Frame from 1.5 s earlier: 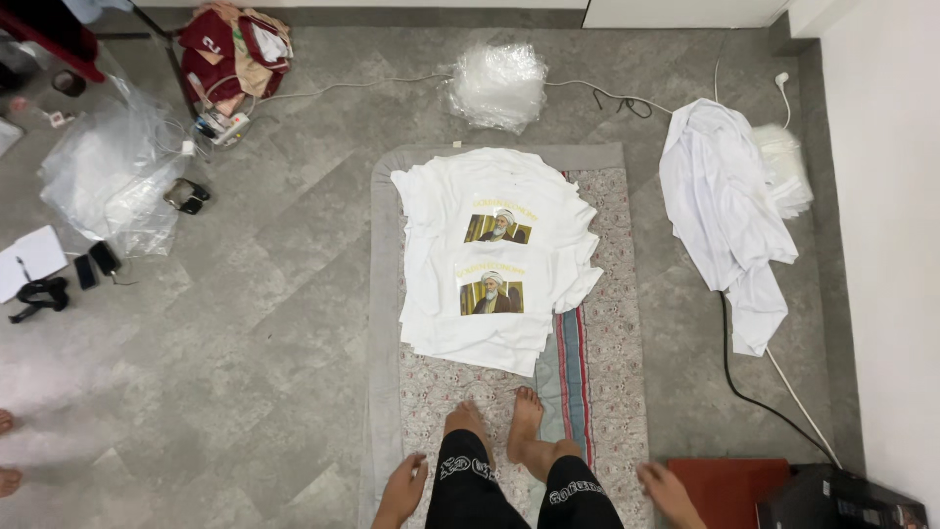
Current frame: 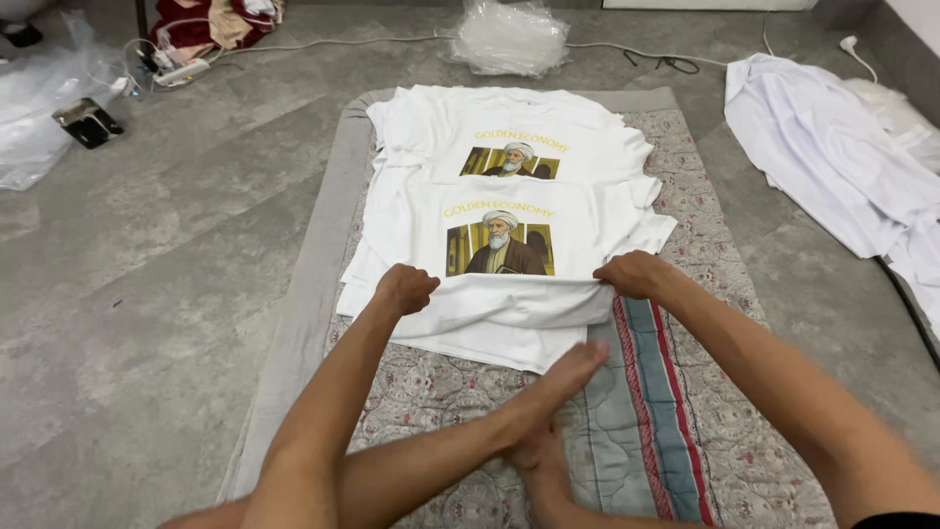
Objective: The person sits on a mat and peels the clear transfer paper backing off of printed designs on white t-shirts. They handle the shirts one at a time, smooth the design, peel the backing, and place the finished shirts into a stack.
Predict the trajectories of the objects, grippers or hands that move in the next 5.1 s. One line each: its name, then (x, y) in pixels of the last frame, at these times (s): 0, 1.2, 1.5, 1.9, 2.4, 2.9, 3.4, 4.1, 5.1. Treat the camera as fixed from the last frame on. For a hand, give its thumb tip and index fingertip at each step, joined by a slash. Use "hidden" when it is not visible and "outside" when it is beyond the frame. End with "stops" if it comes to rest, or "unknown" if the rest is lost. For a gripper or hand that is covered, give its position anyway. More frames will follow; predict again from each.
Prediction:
white printed t-shirt: (502, 257) (502, 288) (499, 289) (500, 290) (508, 299) (505, 294) (497, 272) (502, 289) (466, 271)
left hand: (422, 294)/(421, 293) (411, 382)/(413, 386) (412, 333)/(406, 321) (422, 342)/(397, 326) (389, 286)/(361, 277) (407, 279)/(361, 281) (384, 280)/(367, 293) (384, 284)/(371, 290) (333, 269)/(353, 263)
right hand: (605, 282)/(598, 279) (618, 357)/(620, 346) (597, 366)/(615, 361) (597, 353)/(607, 360) (609, 298)/(613, 316) (596, 291)/(632, 325) (574, 297)/(587, 314) (593, 304)/(614, 310) (604, 295)/(590, 294)

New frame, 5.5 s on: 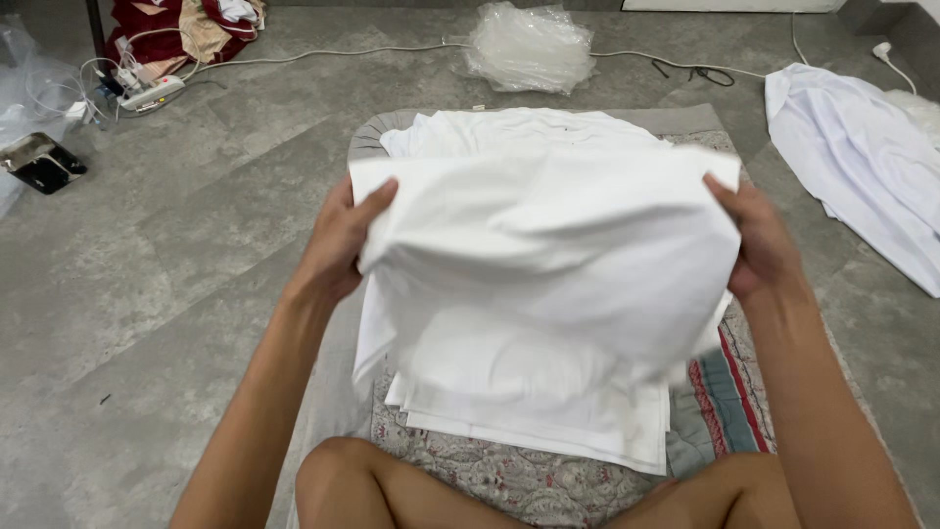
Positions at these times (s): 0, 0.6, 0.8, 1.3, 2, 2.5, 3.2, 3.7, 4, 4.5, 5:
white printed t-shirt: (543, 257) (506, 302) (503, 317) (497, 328) stops
clear transfer film sheet: hidden hidden hidden (492, 297) (494, 300) (493, 299) (495, 299) (497, 297) (494, 294) (489, 286) (483, 272)
left hand: (395, 183)/(400, 169) (417, 361)/(398, 346) (411, 383)/(387, 371) (542, 373)/(531, 353) (557, 359)/(556, 358) (539, 344)/(539, 344) (513, 324)/(513, 325) (476, 294)/(476, 294) (462, 283)/(461, 282) (447, 264)/(446, 265) (441, 234)/(441, 237)
right hand: (702, 182)/(681, 174) (613, 360)/(628, 344) (614, 383)/(627, 365) (582, 404)/(578, 378) (574, 397)/(568, 370) (575, 397)/(568, 370) (570, 386)/(567, 354) stops

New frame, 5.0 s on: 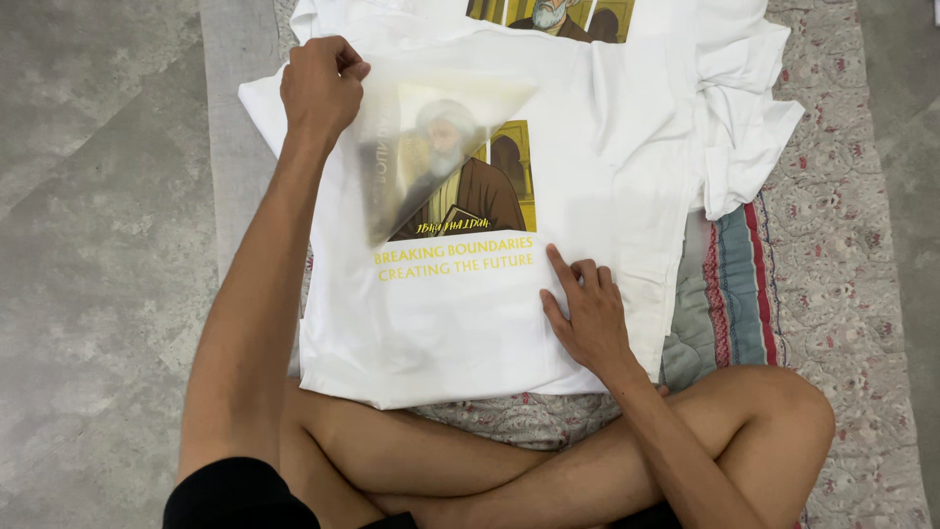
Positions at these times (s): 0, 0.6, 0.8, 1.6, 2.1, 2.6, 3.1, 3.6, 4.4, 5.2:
white printed t-shirt: (452, 220) (452, 220) (452, 220) (452, 220) (452, 220) (460, 259) (485, 278) (646, 164) (591, 310) outside
clear transfer film sheet: (429, 135) (390, 98) (353, 104) (144, 146) (128, 198) stops
left hand: (357, 71)/(358, 77) (291, 14)/(291, 13) (236, 23)/(235, 32) (4, 203)/(11, 217) (311, 298)/(284, 287) (198, 278)/(232, 274) (101, 252)/(151, 260) (142, 106)/outside (319, 265)/(345, 199) outside
right hand: (546, 294)/(553, 247) (545, 291)/(553, 249) (543, 291)/(551, 248) (543, 292)/(551, 249) (601, 299)/(627, 275) (679, 259)/(661, 249) (840, 252)/(815, 237) outside outside outside

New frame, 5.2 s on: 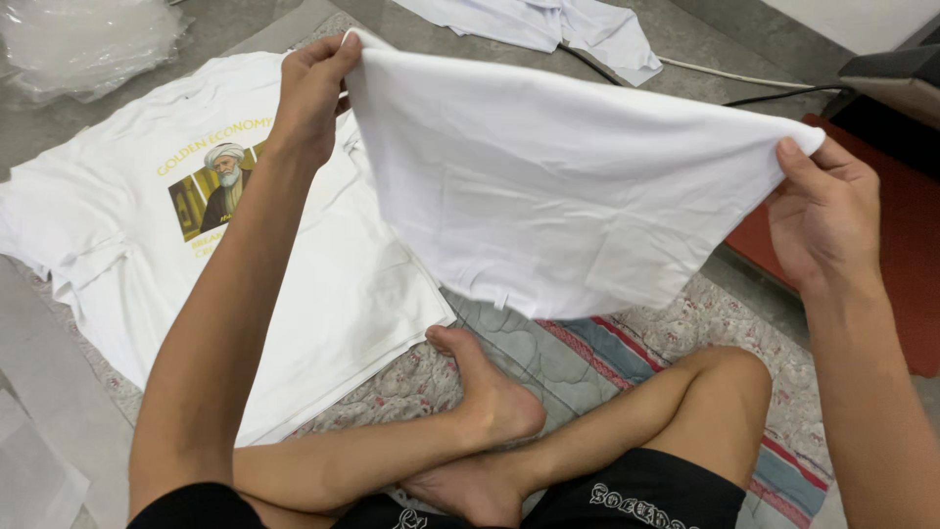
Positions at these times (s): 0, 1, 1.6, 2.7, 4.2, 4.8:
white printed t-shirt: (566, 184) (512, 232) (520, 206) stops
white printed t-shirt: (242, 235) (242, 235) (242, 235) (239, 241) (246, 260) (246, 254)
left hand: (358, 36)/(365, 52) (382, 215)/(373, 219) (256, 332)/(232, 323) (176, 338)/(156, 372) (257, 338)/(230, 317) (333, 236)/(316, 230)
right hand: (778, 145)/(775, 128) (560, 357)/(574, 367) (469, 246)/(472, 234) (337, 249)/(370, 217) (334, 263)/(331, 227) (331, 255)/(334, 234)

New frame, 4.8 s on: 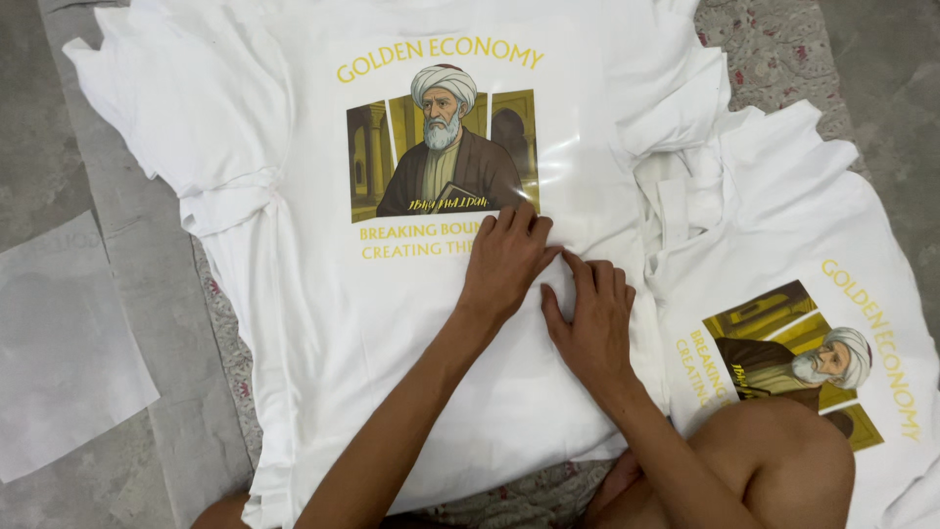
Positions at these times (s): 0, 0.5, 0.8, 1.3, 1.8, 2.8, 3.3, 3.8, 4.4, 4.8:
clear transfer film sheet: (448, 144) (452, 134) (453, 141) (466, 151) (463, 145) (419, 126) (372, 129) (333, 140) (278, 136) (227, 110)
left hand: (555, 250)/(540, 230) (553, 243)/(547, 242) (529, 223)/(527, 222) (495, 187)/(490, 185) (441, 148)/(433, 156) (326, 86)/(321, 93) (272, 97)/(269, 108) (226, 112)/(224, 126) (160, 126)/(158, 138) (96, 154)/(97, 168)
right hand: (546, 288)/(565, 256) (549, 279)/(552, 247) (548, 279)/(551, 245) (549, 275)/(555, 230) (549, 277)/(560, 227) (551, 274)/(564, 224) (543, 273)/(549, 233) (538, 274)/(546, 227) stops

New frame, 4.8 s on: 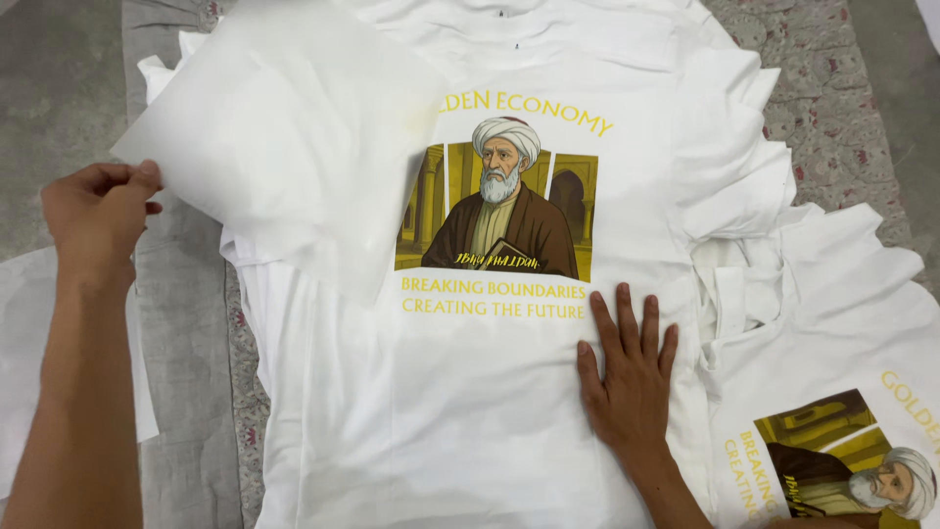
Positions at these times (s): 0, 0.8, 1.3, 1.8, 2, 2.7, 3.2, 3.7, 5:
clear transfer film sheet: (286, 140) (191, 170) (220, 182) (184, 226) (135, 257) (18, 367) (53, 360) (59, 370) (12, 385)
left hand: (153, 167)/(151, 181) (56, 239)/(43, 248) (81, 269)/(72, 279) (72, 338)/(55, 347) (29, 384)/(13, 395) outside outside (40, 424)/outside (70, 470)/outside
right hand: (584, 347)/(597, 295) (585, 344)/(598, 291) (585, 347)/(598, 295) (550, 379)/(554, 338) (518, 397)/(519, 360) outside/(241, 510) (281, 512)/(263, 481) (279, 508)/(266, 491) outside/(246, 509)

